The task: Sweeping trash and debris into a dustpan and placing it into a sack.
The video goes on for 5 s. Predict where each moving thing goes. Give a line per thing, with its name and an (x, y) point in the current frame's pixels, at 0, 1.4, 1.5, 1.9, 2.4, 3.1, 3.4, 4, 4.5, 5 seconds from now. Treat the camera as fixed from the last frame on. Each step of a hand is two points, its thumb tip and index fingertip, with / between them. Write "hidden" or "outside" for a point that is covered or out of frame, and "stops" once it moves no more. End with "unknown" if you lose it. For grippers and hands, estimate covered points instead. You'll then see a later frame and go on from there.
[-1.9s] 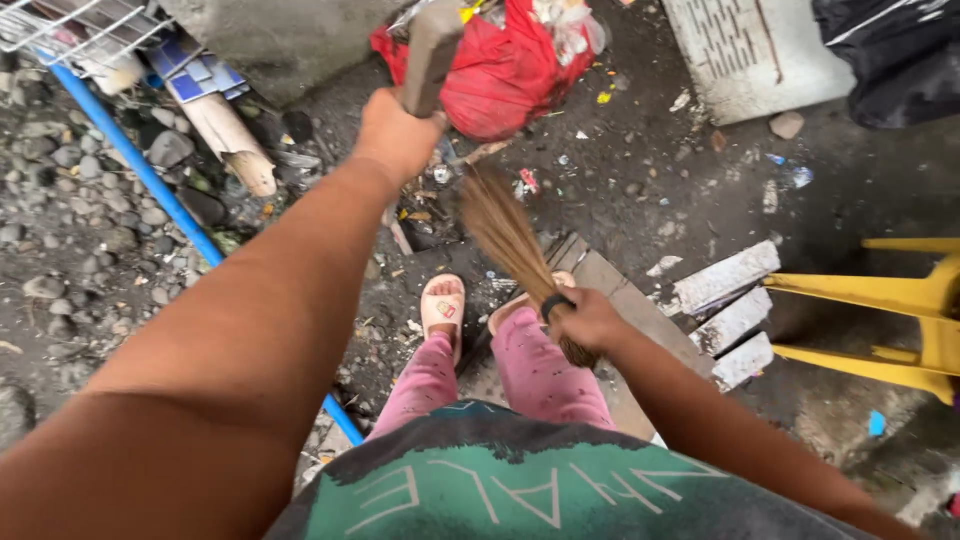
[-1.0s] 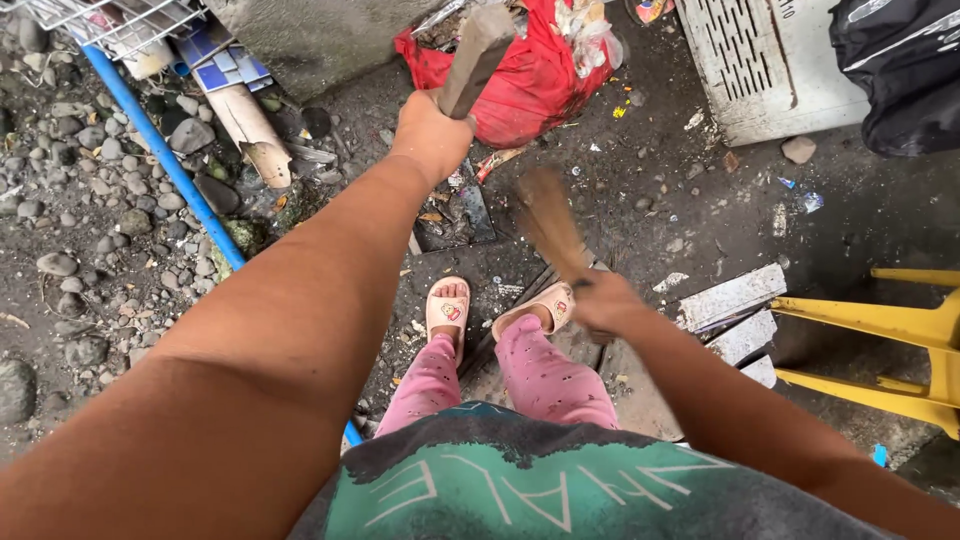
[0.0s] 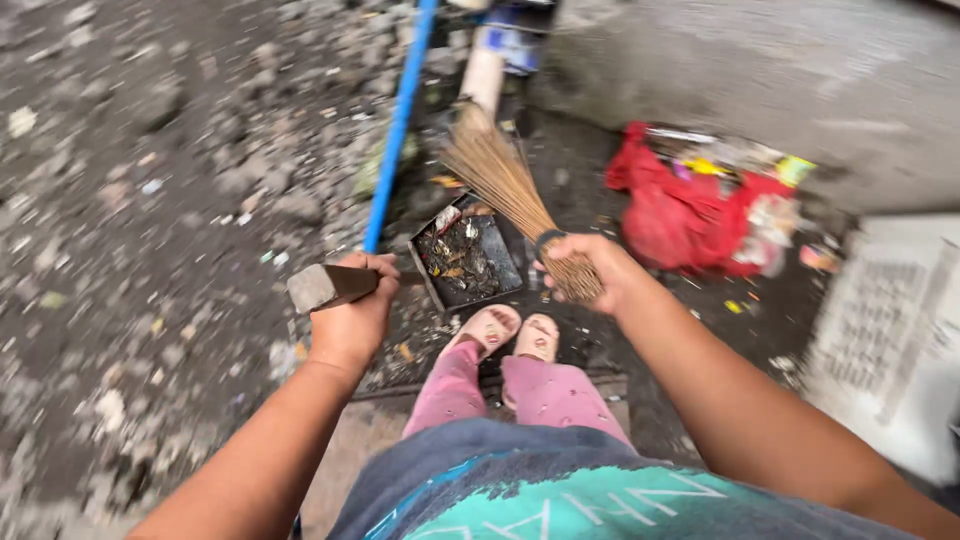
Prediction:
stick broom: (521, 207) (533, 225) (557, 231) (538, 176) (568, 186) (530, 154) (529, 144) (611, 189) (544, 207) (579, 230)
metal dustpan with long wooden handle: (462, 255) (408, 276) (412, 278) (418, 258) (438, 233) (454, 241) (452, 240) (475, 224) (461, 234) (436, 237)
small red wrapper: (446, 224) (386, 257) (391, 257) (401, 235) (421, 209) (442, 216) (436, 216) (457, 199) (438, 205) (417, 209)
left hand: (392, 273)/(394, 275) (316, 270)/(318, 269) (322, 264)/(322, 264) (335, 237)/(337, 239) (364, 211)/(366, 211) (387, 201)/(385, 205) (384, 200)/(386, 203) (383, 177)/(387, 177) (309, 141)/(307, 136) (315, 147)/(320, 148)
right hand: (559, 251)/(547, 246) (548, 228)/(545, 231) (552, 222)/(551, 225) (557, 177)/(541, 181) (590, 170)/(572, 168) (572, 135)/(547, 139) (551, 135)/(533, 138) (649, 198)/(629, 200) (587, 208)/(557, 211) (626, 242)/(598, 241)

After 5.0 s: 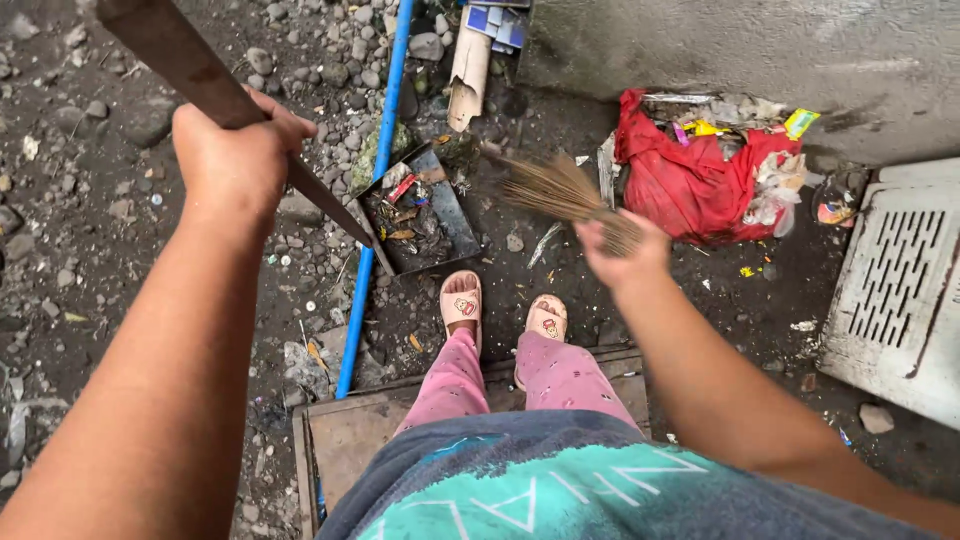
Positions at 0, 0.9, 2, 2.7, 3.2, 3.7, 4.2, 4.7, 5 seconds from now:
stick broom: (574, 201) (652, 193) (564, 278) (553, 278) (634, 341) (690, 318) (602, 299) (759, 341) (897, 252)
metal dustpan with long wooden handle: (418, 212) (533, 190) (572, 189) (566, 185) (568, 219) (601, 220) (600, 233) (623, 244) (675, 252)
small red wrapper: (401, 187) (535, 163) hidden (576, 162) (589, 178) (601, 192) hidden hidden hidden
left hand: (288, 129)/(293, 129) (500, 98)/(504, 96) (624, 128)/(619, 124) (600, 116)/(594, 122) (624, 177)/(627, 167) (633, 139)/(629, 138) (658, 161)/(656, 160) (664, 181)/(654, 175) (703, 189)/(694, 184)
right hand: (623, 209)/(595, 211) (680, 243)/(664, 236) (552, 337)/(562, 324) (547, 360)/(569, 324) (615, 370)/(613, 374) (696, 390)/(688, 368) (593, 366)/(607, 358) (766, 420)/(775, 389) (846, 322)/(885, 301)

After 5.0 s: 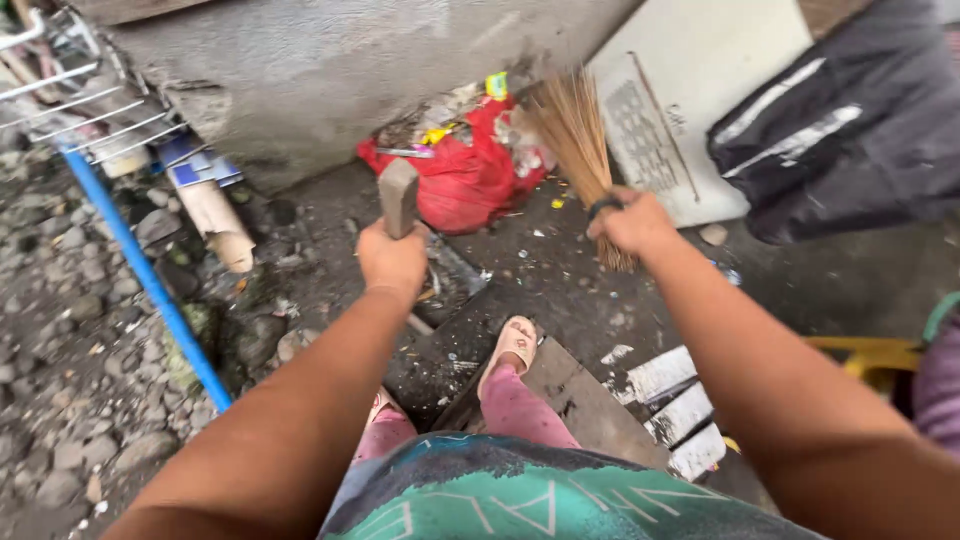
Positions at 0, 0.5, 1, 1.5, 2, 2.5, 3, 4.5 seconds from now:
stick broom: (585, 165) (605, 241) (619, 170) (642, 234) (537, 275) (581, 278) (472, 323) outside
metal dustpan with long wooden handle: (441, 282) (478, 262) (489, 252) (479, 255) (470, 261) (446, 274) (424, 299) outside
tan cardboard scrap: hidden hidden (550, 194) (550, 194) (482, 240) (468, 249) hidden outside
crumpled whitish plastic scraps: (521, 139) (537, 226) (559, 231) (559, 231) (548, 240) (525, 245) hidden hidden
left hand: (419, 226)/(414, 224) (461, 236)/(453, 239) (465, 231)/(462, 235) (457, 236)/(454, 241) (451, 247)/(448, 252) (435, 253)/(429, 253) (428, 259)/(418, 254) unknown
right hand: (593, 236)/(608, 198) (635, 302)/(629, 284) (632, 256)/(637, 222) (642, 288)/(648, 269) (555, 339)/(551, 311) (583, 319)/(582, 312) (485, 374)/(488, 342) (1, 367)/outside

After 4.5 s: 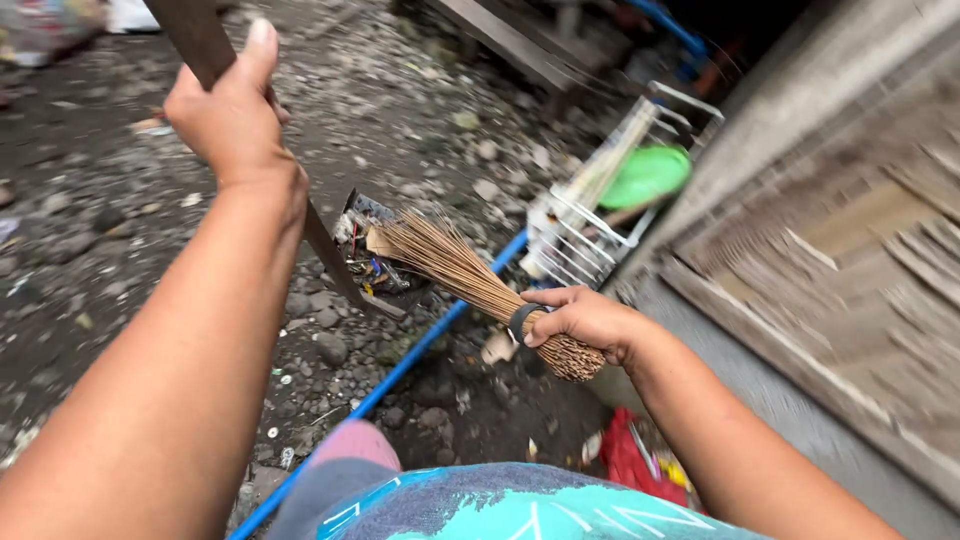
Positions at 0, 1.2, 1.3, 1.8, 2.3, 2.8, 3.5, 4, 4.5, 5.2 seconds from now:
stick broom: (480, 288) outside outside outside outside outside outside hidden hidden hidden
metal dustpan with long wooden handle: (382, 255) outside outside outside outside outside outside outside outside outside
tan cardboard scrap: (384, 240) outside outside outside outside outside outside outside outside outside
left hand: (262, 24)/(254, 60) outside outside outside outside outside outside outside outside outside
right hand: (536, 338)/(517, 303) outside outside outside outside outside outside outside outside outside

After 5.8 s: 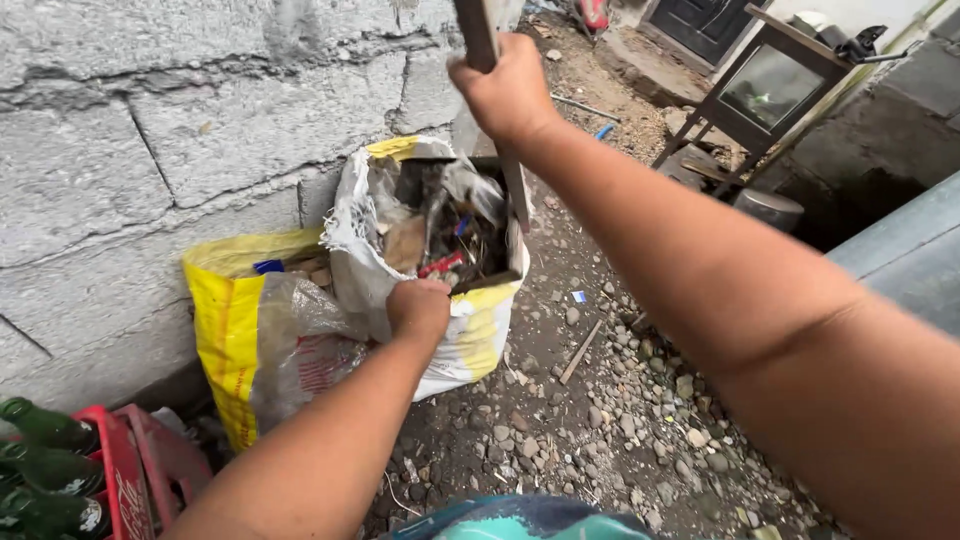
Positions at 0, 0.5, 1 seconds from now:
metal dustpan with long wooden handle: (462, 222) (561, 267) (676, 321)
white woven sack with yellow stripe: (427, 270) (424, 269) (420, 246)
tan cardboard scrap: (403, 243) (410, 263) hidden
left hand: (437, 294)/(445, 292) (446, 299)/(454, 296) (526, 306)/(500, 267)
right hand: (449, 70)/(471, 80) (506, 79)/(529, 71) (708, 149)/(729, 155)

